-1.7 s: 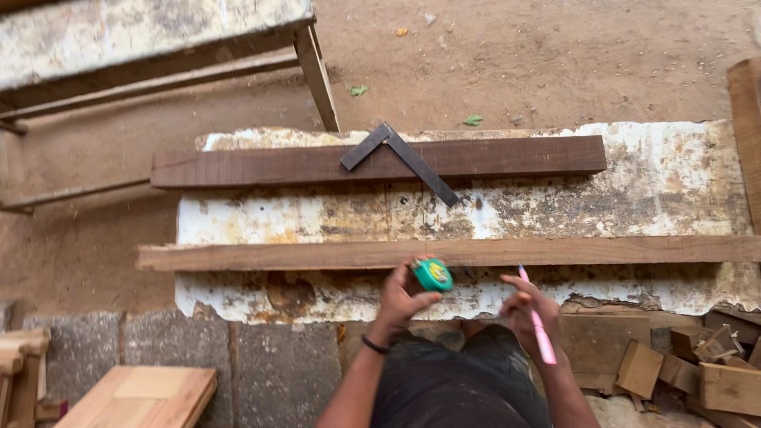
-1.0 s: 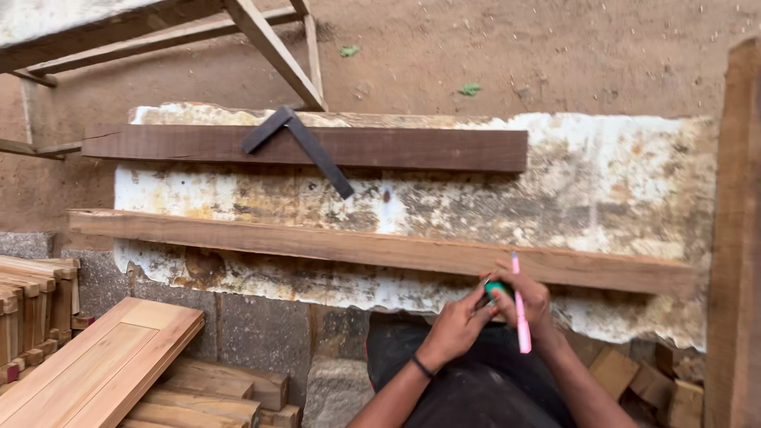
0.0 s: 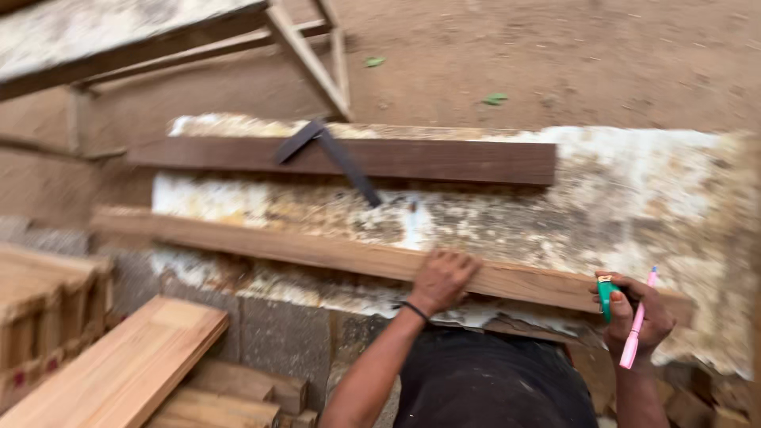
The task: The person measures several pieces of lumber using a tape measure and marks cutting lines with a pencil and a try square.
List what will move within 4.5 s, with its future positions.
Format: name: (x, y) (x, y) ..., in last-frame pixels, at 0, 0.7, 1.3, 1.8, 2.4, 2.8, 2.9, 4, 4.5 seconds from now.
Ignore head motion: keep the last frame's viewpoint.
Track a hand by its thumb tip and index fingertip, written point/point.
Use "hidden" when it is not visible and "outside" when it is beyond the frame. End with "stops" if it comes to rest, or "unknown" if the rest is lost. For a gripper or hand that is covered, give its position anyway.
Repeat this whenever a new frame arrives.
green tape measure: (605, 296) (395, 276) (346, 281) (376, 262) (393, 283) (435, 302) (449, 299) (501, 312) (502, 304)
pink pencil: (637, 321) (417, 290) (356, 289) (388, 268) (409, 278) (459, 291) (474, 291) (535, 301) (537, 290)
long light brown lumber piece: (386, 262) (335, 250) stops
left hand: (467, 292)/(481, 263) (384, 271)/(384, 259) (339, 282)/(341, 271) (300, 267)/(301, 259) (301, 255)/(299, 251) (295, 256)/(297, 250) (297, 258)/(299, 251) (312, 259)/(311, 255) (312, 259)/(312, 256)
right hand: (622, 290)/(616, 283) (393, 286)/(385, 256) (334, 289)/(327, 259) (372, 267)/(378, 251) (392, 272)/(401, 270) (434, 287)/(442, 285) (444, 286)/(453, 284) (502, 293)/(510, 290) (507, 282)/(514, 280)

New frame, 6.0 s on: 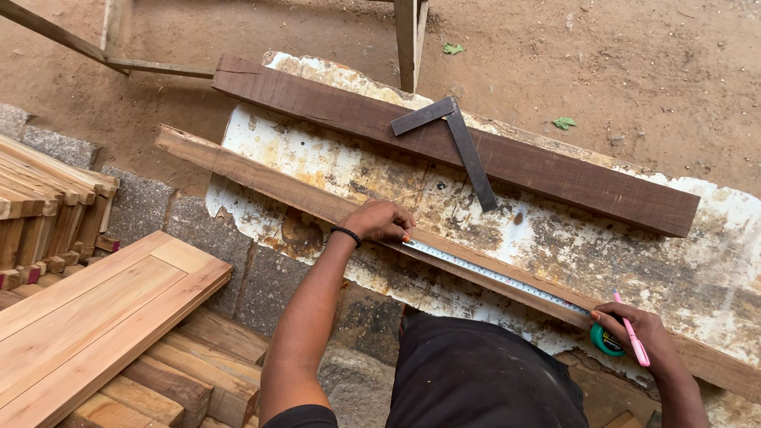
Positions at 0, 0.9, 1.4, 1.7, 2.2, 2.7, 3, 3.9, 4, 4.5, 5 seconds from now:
green tape measure: (608, 340) (697, 379) (700, 375) (696, 372) (697, 372) (692, 373) (689, 373) (674, 382) (676, 383) (692, 383) (684, 382)
pink pencil: (631, 331) (711, 371) (707, 369) (703, 365) (703, 363) (690, 362) (686, 361) (668, 361) (669, 361) (680, 363) (671, 360)
left hand: (405, 241)/(405, 237) (403, 236)/(405, 230) (402, 236)/(403, 235) (402, 236)/(402, 236) (401, 237)/(400, 236) (401, 237)/(401, 236) (401, 237)/(402, 235) (427, 230)/(418, 215) (456, 232)/(446, 218) (526, 309)/(525, 283) (569, 335)/(560, 294)
right hand: (596, 316)/(594, 314) (676, 352)/(680, 353) (676, 352)/(682, 354) (673, 349)/(681, 353) (674, 347)/(680, 353) (670, 347)/(680, 349) (666, 348)/(676, 349) (663, 344)/(680, 354) (662, 347)/(684, 361) (666, 349)/(679, 349) (661, 348)/(672, 349)

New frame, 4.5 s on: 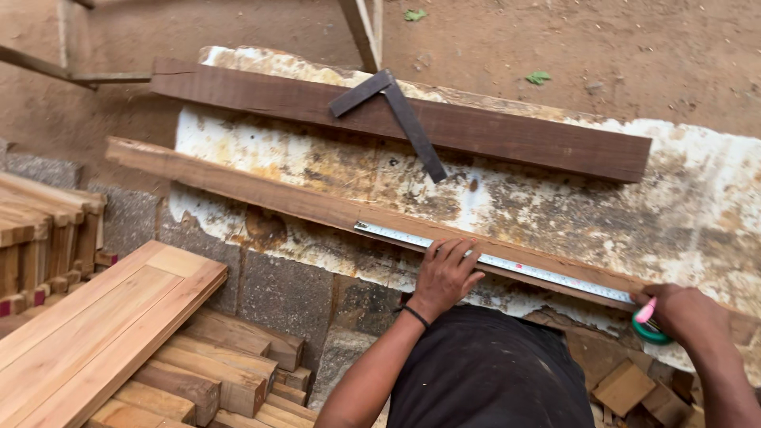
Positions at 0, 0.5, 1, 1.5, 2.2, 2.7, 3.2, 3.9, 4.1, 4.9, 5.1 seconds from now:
green tape measure: (650, 329) (644, 329) (651, 330) (639, 326) (639, 322) (637, 325) (626, 328) (629, 331) (627, 330) (632, 305) (628, 305)
pink pencil: (647, 310) (639, 308) (644, 310) (631, 308) (629, 304) (628, 304) (630, 305) (628, 310) (624, 309) (675, 299) (677, 299)
left hand: (482, 277)/(477, 252) (522, 298)/(510, 258) (583, 331)/(588, 285) (598, 348)/(592, 323) (606, 345)/(589, 328) (598, 342)/(589, 328) (599, 337)/(582, 334) (608, 339)/(588, 334) (603, 339)/(584, 334) (594, 331)/(575, 330) (595, 332)/(576, 330)
right hand: (631, 299)/(646, 297) (628, 298)/(641, 298) (632, 299)/(646, 299) (622, 292)/(632, 293) (622, 291)/(634, 294) (621, 292)/(631, 295) (620, 293)/(623, 291) (617, 294)/(622, 299) (612, 294)/(615, 296) (654, 279)/(662, 279) (655, 277)/(653, 262)

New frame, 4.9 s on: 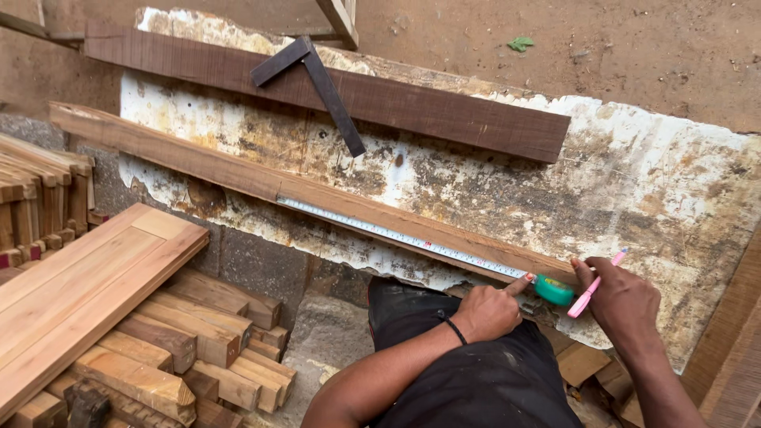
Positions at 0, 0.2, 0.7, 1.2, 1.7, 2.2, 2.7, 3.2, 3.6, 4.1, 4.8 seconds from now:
green tape measure: (553, 290) (551, 290) (523, 276) (512, 274) (513, 274) (513, 272) (514, 273) (514, 272) (514, 271) (514, 270) (546, 288)
pink pencil: (593, 285) (585, 286) (573, 300) (536, 296) (541, 292) (542, 287) (542, 285) (543, 281) (542, 280) (542, 277) (573, 294)
left hand: (515, 315)/(498, 313) (515, 316)/(499, 314) (515, 309)/(500, 312) (516, 313)/(503, 311) (514, 310)/(502, 311) (514, 310)/(501, 312) (515, 309)/(502, 310) (516, 308)/(503, 308) (517, 309)/(503, 308) (520, 310)/(503, 308) (519, 314)/(518, 292)
right hand: (573, 264)/(586, 264) (563, 263)/(572, 247) (532, 263)/(525, 263) (510, 279)/(511, 261) (512, 278)/(514, 266) (512, 275)/(513, 266) (511, 273)/(513, 265) (512, 271)/(513, 265) (511, 270)/(513, 265) (511, 268)/(514, 264) (554, 275)/(563, 254)

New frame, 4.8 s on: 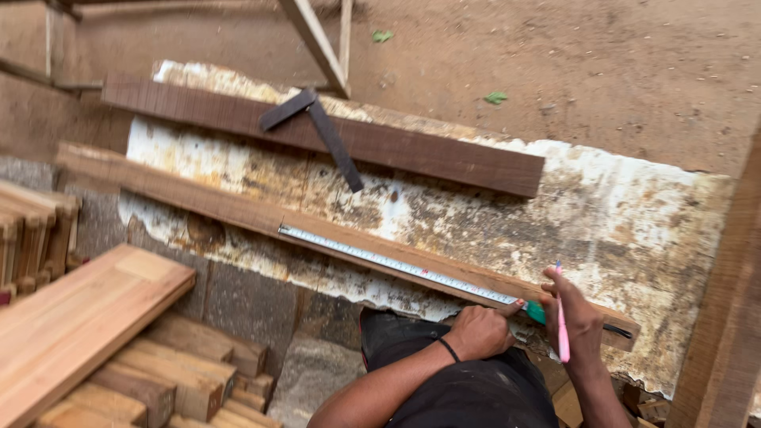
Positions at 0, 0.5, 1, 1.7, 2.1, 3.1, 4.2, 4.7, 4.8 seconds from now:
green tape measure: (536, 311) (571, 288) (626, 272) stops
pink pencil: (561, 315) (599, 305) (652, 282) (601, 317) (528, 344) (514, 369) (471, 364) (460, 368) (454, 371)
dark metal try square: (319, 118) (319, 118) (319, 118) (319, 118) (319, 102) (468, 256) (476, 281) (470, 280) (463, 282)
left hand: (511, 338)/(509, 316) (514, 307)/(500, 306) (415, 248)/(408, 242) (291, 121)/(263, 82) (309, 103)/(295, 72) (451, 246)/(464, 220) (456, 268)/(465, 246) (445, 286)/(464, 250) (446, 282)/(464, 249)
right hand: (543, 297)/(550, 277) (601, 268)/(589, 273) (651, 260)/(648, 263) (610, 289)/(596, 279) (526, 315)/(526, 311) (501, 346)/(508, 337) (467, 334)/(454, 338) (451, 341)/(440, 352) (449, 341)/(437, 350)

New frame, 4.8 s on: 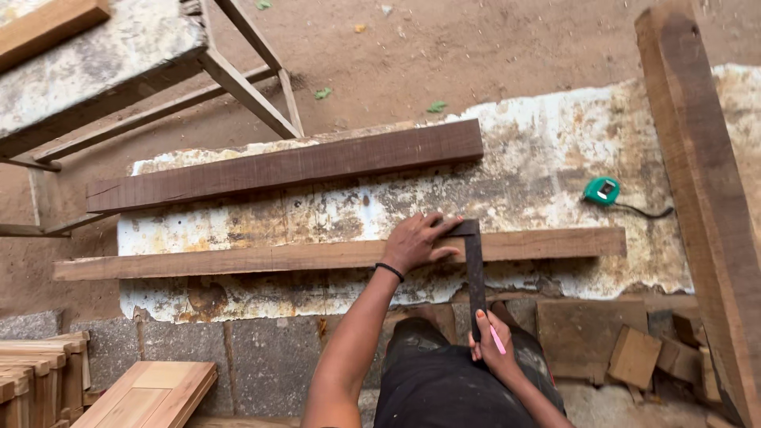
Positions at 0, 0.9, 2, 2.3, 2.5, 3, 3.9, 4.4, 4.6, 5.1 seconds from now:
pink pencil: (496, 338) (494, 341) (498, 340) (501, 340) (501, 341) (503, 342) (537, 327) (548, 286) (531, 280) (510, 266)
left hand: (458, 250)/(463, 214) (449, 236)/(461, 220) (454, 234)/(460, 220) stops
right hand: (480, 310)/(473, 325) (479, 312)/(473, 326) (480, 314)/(473, 328) (481, 314)/(471, 325) (481, 313)/(472, 325) (483, 314)/(475, 327) (530, 311)/(520, 293) (529, 260)/(524, 253) (512, 259)/(516, 251) (495, 253)/(496, 242)

